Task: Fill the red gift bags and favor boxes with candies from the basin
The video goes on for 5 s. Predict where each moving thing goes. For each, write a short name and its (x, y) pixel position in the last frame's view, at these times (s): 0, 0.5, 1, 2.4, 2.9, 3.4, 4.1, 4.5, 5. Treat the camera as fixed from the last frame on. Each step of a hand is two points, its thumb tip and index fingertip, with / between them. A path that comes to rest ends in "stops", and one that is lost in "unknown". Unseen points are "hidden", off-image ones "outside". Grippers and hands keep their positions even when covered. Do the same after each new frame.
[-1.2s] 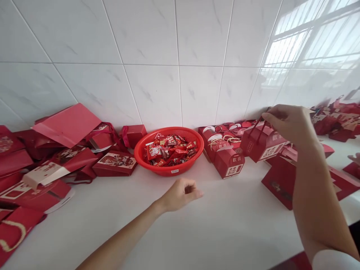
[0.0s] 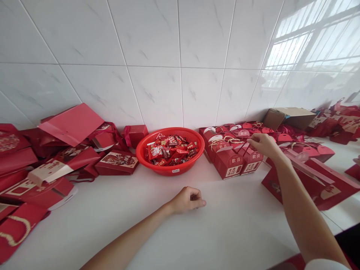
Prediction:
red favor box with tan rope handles: (7, 212) (7, 212) (7, 212) hidden hidden (173, 202) (177, 204) (178, 200) (179, 204)
right hand: (248, 141)/(252, 145) (243, 141)/(246, 145) (239, 144)/(243, 140) (203, 190)/(200, 196) (201, 192)/(199, 198) (196, 196)/(192, 184) (177, 203)/(176, 202) (188, 206)/(184, 178) (199, 213)/(188, 185)

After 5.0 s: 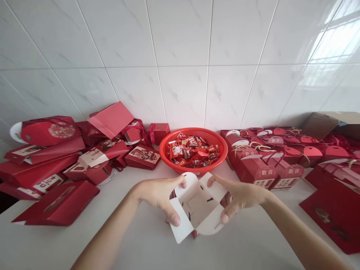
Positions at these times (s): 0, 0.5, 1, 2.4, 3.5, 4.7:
red favor box with tan rope handles: (198, 207) (196, 196) (195, 201) stops
left hand: (178, 229)/(183, 190) (166, 226)/(178, 191) (175, 214)/(182, 184) (195, 167)/(198, 153) (192, 147)/(192, 147) (190, 163)/(193, 160)
right hand: (222, 225)/(209, 190) (222, 221)/(205, 188) (218, 194)/(209, 176) (207, 136)/(208, 137) (203, 144)/(199, 138) (203, 142)/(203, 141)

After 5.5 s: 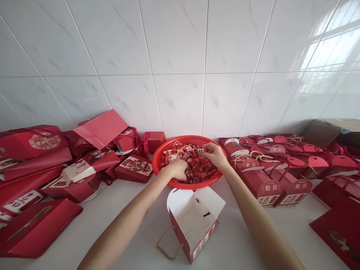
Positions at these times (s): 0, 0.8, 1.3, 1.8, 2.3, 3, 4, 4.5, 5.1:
handful of red wrapped candies: hidden hidden hidden hidden hidden hidden (193, 161) (195, 158) (200, 158)
left hand: (182, 180)/(183, 179) (189, 159)/(191, 146) (190, 158)/(192, 148) (180, 159)/(189, 152) (191, 173)/(193, 170) (191, 184)/(187, 185) (190, 167)/(193, 166) (191, 162)/(196, 152) (190, 178)/(191, 177)
right hand: (203, 153)/(202, 148) (205, 150)/(205, 145) (207, 149)/(207, 142) (200, 177)/(197, 177) (201, 175)/(200, 177) (203, 152)/(201, 150) (201, 167)/(195, 167) (195, 157)/(195, 158) (199, 153)/(201, 154)

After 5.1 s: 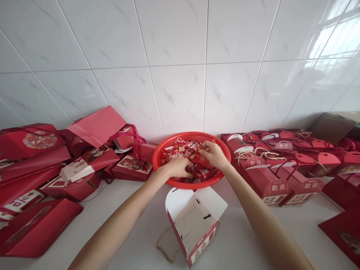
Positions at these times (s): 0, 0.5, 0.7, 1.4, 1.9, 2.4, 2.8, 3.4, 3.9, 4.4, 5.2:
handful of red wrapped candies: (201, 156) (203, 157) (202, 158) (201, 158) (198, 157) (198, 155) (199, 155) (205, 149) (205, 146) (208, 145) (213, 148)
left hand: (191, 177)/(192, 176) (194, 181)/(201, 180) (196, 181)/(199, 180) (195, 182)/(196, 182) (195, 181)/(201, 178) (196, 180)/(201, 175) (197, 181)/(198, 179) (208, 155)/(203, 157) (196, 144)/(200, 140) (202, 143)/(203, 140) (206, 173)/(212, 170)
right hand: (200, 150)/(202, 151) (200, 152)/(201, 152) (200, 152)/(200, 153) (200, 153)/(200, 153) (200, 160)/(200, 166) (203, 159)/(199, 161) (202, 157)/(198, 157) (210, 144)/(207, 142) (210, 144)/(209, 139) (208, 141)/(208, 143) (214, 139)/(217, 144)

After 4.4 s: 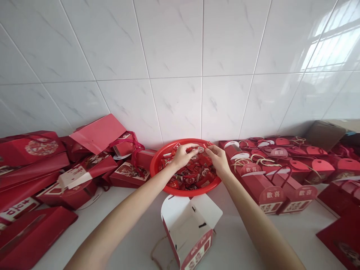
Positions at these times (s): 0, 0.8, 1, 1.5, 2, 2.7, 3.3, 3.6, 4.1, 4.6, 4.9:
left hand: (199, 150)/(200, 147) (204, 181)/(209, 177) (194, 168)/(198, 163) (201, 183)/(205, 175) (199, 178)/(197, 168) (192, 167)/(195, 163) (196, 159)/(197, 153) (200, 154)/(199, 148) (193, 178)/(198, 172) (202, 177)/(200, 175) (201, 161)/(200, 157)
right hand: (204, 148)/(205, 151) (211, 146)/(214, 151) (211, 147)/(213, 151) (210, 147)/(213, 151) (209, 148)/(212, 151) (209, 148)/(212, 151) (209, 147)/(210, 149) (205, 149)/(208, 149) (205, 153)/(209, 149) (206, 151)/(209, 147) (208, 148)/(211, 146)

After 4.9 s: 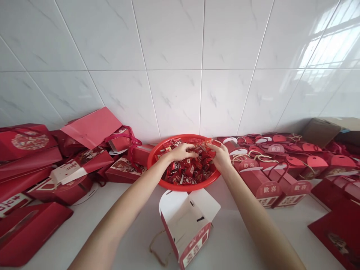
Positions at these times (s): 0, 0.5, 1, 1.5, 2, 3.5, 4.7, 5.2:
red favor box with tan rope handles: (188, 229) (188, 229) (188, 229) (188, 229) (188, 229) (188, 237) (194, 250) (199, 252)
handful of red wrapped candies: (208, 149) (205, 149) (202, 150) (201, 145) (183, 181) (185, 239) (185, 239) hidden
left hand: (199, 156)/(198, 152) (201, 150)/(199, 152) (201, 146)/(187, 153) (198, 144)/(190, 153) (184, 190)/(176, 192) (169, 235)/(175, 211) (190, 253)/(171, 241) (200, 228)/(191, 205)
right hand: (207, 144)/(210, 142) (206, 144)/(209, 142) (199, 149)/(203, 146) (197, 150)/(203, 142) (187, 193)/(187, 181) (178, 199)/(183, 199) (204, 253)/(203, 235) (203, 267)/(211, 252)

